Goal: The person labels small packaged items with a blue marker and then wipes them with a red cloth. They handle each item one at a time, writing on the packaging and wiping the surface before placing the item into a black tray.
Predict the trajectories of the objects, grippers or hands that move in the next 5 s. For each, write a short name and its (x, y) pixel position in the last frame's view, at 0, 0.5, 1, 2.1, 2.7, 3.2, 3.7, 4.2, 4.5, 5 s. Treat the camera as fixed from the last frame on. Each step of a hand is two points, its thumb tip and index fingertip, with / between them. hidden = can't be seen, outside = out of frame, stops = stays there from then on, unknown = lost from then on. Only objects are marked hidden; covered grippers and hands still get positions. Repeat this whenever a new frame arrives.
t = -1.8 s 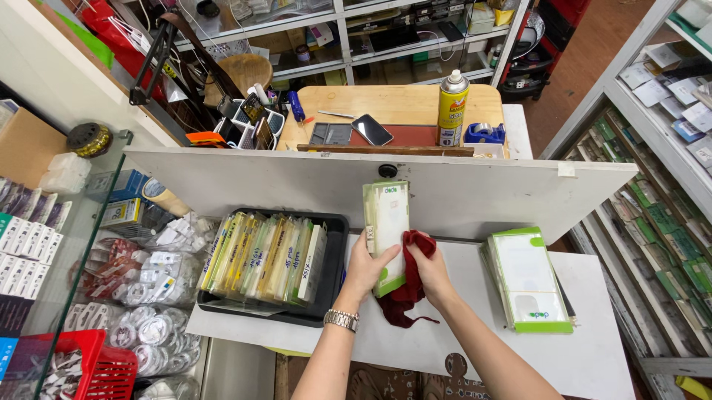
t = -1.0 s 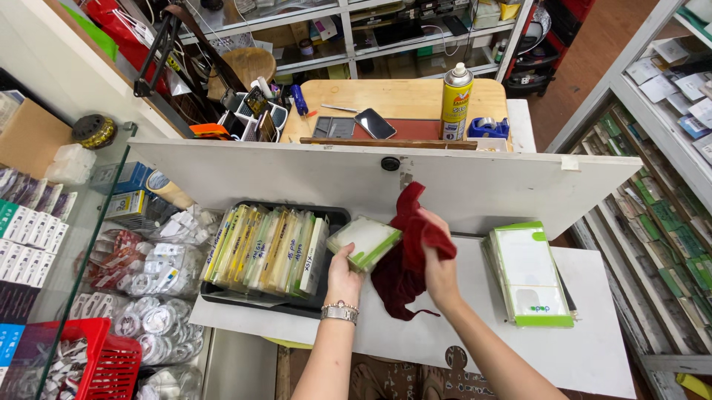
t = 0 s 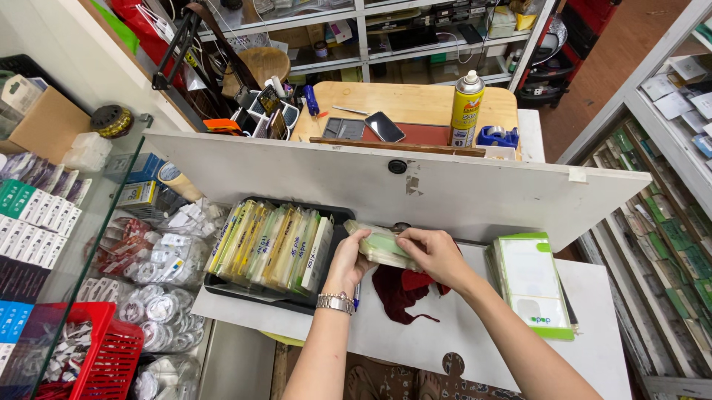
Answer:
green and white packet bundle: (382, 246) (382, 235) (387, 231) (382, 281) (340, 234) (381, 247) (357, 239) (334, 232) (340, 233) (369, 235)
red cloth: (423, 278) (423, 278) (423, 278) (389, 228) (464, 260) stops
blue marker: (357, 296) (357, 296) (357, 296) (357, 296) (357, 296) (354, 285) (352, 277) (350, 270) (356, 253) (371, 219)
left hand: (365, 229)/(374, 231) (380, 237)/(364, 210) (380, 243)/(367, 204) (387, 262)/(388, 254) (340, 247)/(333, 233) (377, 256)/(366, 259) (353, 243)/(347, 247) (327, 248)/(321, 247) (330, 253)/(327, 241) (353, 255)/(355, 235)
right hand: (401, 243)/(399, 242) (398, 236)/(399, 238) (404, 235)/(401, 243) (382, 251)/(380, 231) (403, 248)/(410, 231) (395, 233)/(378, 238) (395, 240)/(393, 241) (358, 291)/(374, 257) (366, 267)/(374, 261) (385, 230)/(390, 229)

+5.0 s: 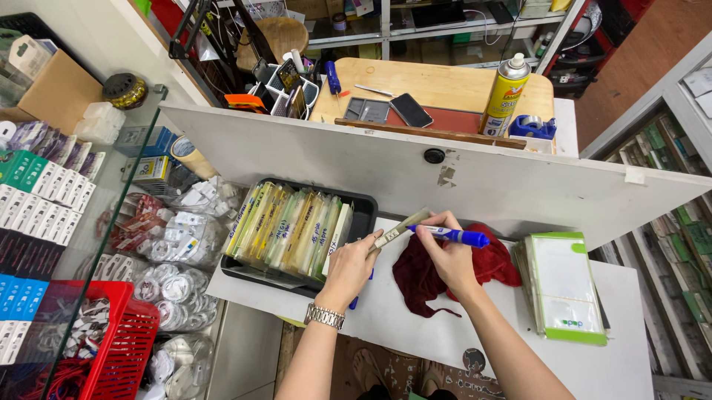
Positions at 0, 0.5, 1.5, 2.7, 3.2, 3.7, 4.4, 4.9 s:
green and white packet bundle: (398, 231) (404, 234) (410, 238) (350, 221) (337, 230) (339, 235) (339, 244) (339, 244)
blue marker: (451, 234) (456, 243) (470, 243) (366, 235) (354, 234) (407, 232) (383, 266) (383, 266)
left hand: (380, 250)/(382, 230) (387, 253)/(392, 238) (393, 259)/(397, 246) (342, 243)/(334, 229) (329, 257)/(316, 250) (356, 244)/(348, 241) (434, 253)/(429, 249) (542, 284)/(524, 274)
right hand: (418, 227)/(423, 226) (421, 234)/(424, 233) (434, 232)/(435, 232) (358, 233)/(363, 226) (348, 235)/(354, 230) (396, 234)/(395, 245) (444, 253)/(452, 244) (588, 269)/(589, 272)

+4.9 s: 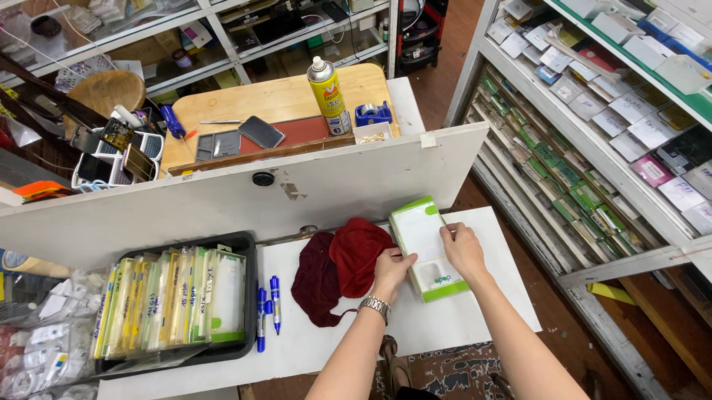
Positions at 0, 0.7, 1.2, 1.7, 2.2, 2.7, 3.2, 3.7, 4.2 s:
green and white packet bundle: (428, 249) (293, 274) (307, 286) (280, 259) (273, 244) (318, 288) (273, 264) (296, 251) (274, 244)
red cloth: (359, 253) (353, 251) (321, 225) (309, 260) (297, 268) (307, 237) (322, 276) (309, 260) (321, 276)
left hand: (416, 254)/(404, 250) (277, 274)/(282, 271) (300, 279)/(314, 281) (272, 256)/(273, 253) (283, 238)/(298, 235) (309, 263)/(316, 249) (261, 246)/(262, 240) (307, 266)/(308, 245) (286, 258)/(284, 242)
right hand: (443, 227)/(448, 228) (359, 257)/(359, 236) (322, 233)/(326, 217) (299, 271)/(310, 257) (292, 293)/(290, 253) (302, 251)/(306, 224) (315, 274)/(312, 256) (312, 252)/(321, 226) (316, 267)/(315, 255)

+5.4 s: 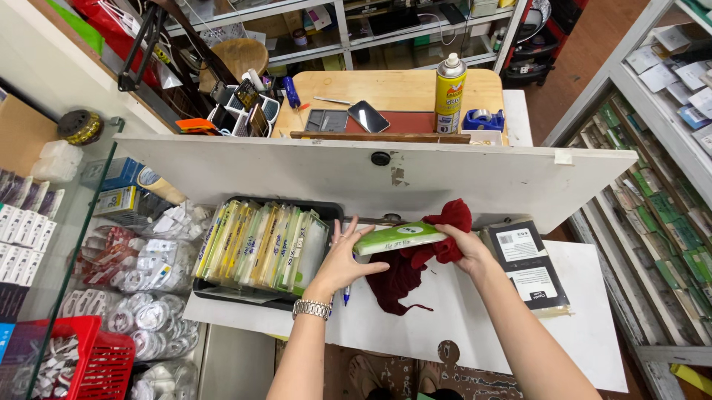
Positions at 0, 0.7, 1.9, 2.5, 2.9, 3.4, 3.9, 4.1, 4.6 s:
green and white packet bundle: (400, 237) (316, 220) (402, 234) (396, 241) (383, 237) (380, 233) stops
red cloth: (447, 231) (418, 266) stops
blue marker: (347, 293) (347, 293) (447, 231) (452, 227) (438, 226) (422, 228) (419, 229) (413, 232) (405, 236)
left hand: (381, 269)/(373, 227) (305, 243)/(303, 244) (383, 252)/(384, 234) (391, 254)/(392, 237) (379, 250)/(380, 233) (365, 250)/(366, 231) (363, 251)/(361, 233) stops
right hand: (439, 224)/(435, 222) (362, 262)/(370, 258) (418, 230)/(415, 228) (425, 229)/(425, 224) (407, 227)/(408, 222) (390, 227)/(391, 222) (386, 229)/(388, 230) (381, 231)/(384, 234) (373, 236)/(377, 238)

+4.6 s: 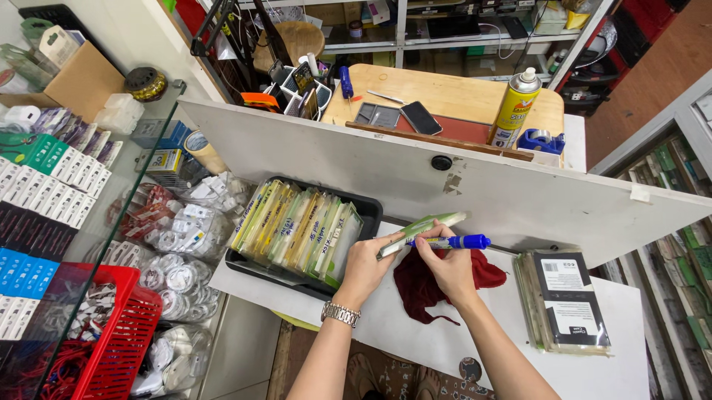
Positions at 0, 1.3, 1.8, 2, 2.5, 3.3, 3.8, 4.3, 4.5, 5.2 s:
green and white packet bundle: (421, 233) (425, 232) (428, 232) (427, 234) (426, 234) (427, 232) (426, 232) (417, 229) (396, 232) (350, 236)
blue marker: (451, 242) (468, 239) (478, 238) (475, 238) (474, 236) (479, 234) (477, 232) (505, 233) (461, 230) (368, 222)
left hand: (399, 249)/(403, 231) (404, 248)/(408, 230) (407, 248)/(411, 232) (409, 249)/(411, 233) (405, 249)/(410, 230) (406, 247)/(412, 228) (405, 247)/(411, 230) (399, 247)/(399, 230) (380, 253)/(378, 237) (343, 258)/(334, 245)
right hand: (418, 237)/(420, 240) (429, 235)/(434, 238) (440, 228)/(444, 231) (439, 232)/(442, 234) (437, 229)/(443, 233) (443, 226)/(447, 230) (442, 226)/(447, 229) (482, 215)/(485, 207) (448, 220)/(452, 207) (359, 219)/(361, 213)

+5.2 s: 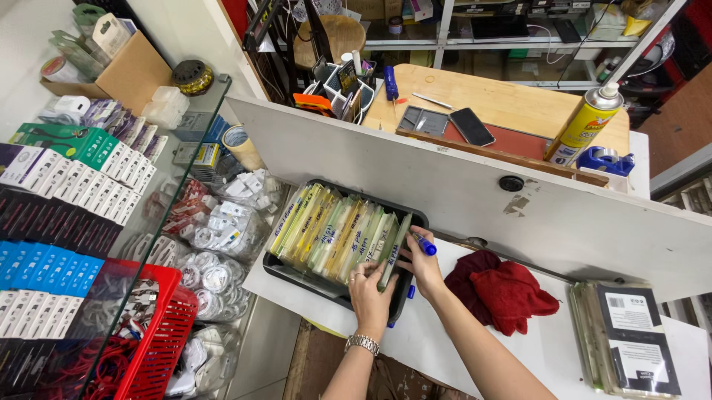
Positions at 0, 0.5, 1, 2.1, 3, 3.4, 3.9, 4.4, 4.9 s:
black packet bundle with white labels: (636, 338) (636, 338) (636, 338) (517, 298) (439, 269) (471, 269) (502, 302) (498, 283) (500, 322)
red cloth: (511, 294) (511, 294) (511, 294) (511, 294) (512, 292) (505, 282) (549, 264) (503, 277) (497, 256)
blue marker: (423, 242) (443, 240) (585, 311) (667, 355) hidden hidden (441, 295) stops
left hand: (394, 277)/(384, 263) (388, 259)/(380, 244) (524, 278)/(517, 289) (494, 288)/(499, 283) (427, 257)/(439, 261) (467, 260)/(469, 264) (502, 289)/(502, 292) (483, 259)/(504, 258) (494, 294)/(499, 279)
right hand: (410, 237)/(411, 229) (424, 237)/(420, 234) (549, 301)/(548, 282) (617, 327)/(633, 315) (483, 298)/(499, 267) (516, 300)/(528, 277) (577, 263)/(577, 256) (487, 295)/(508, 264) (506, 261)/(530, 239)

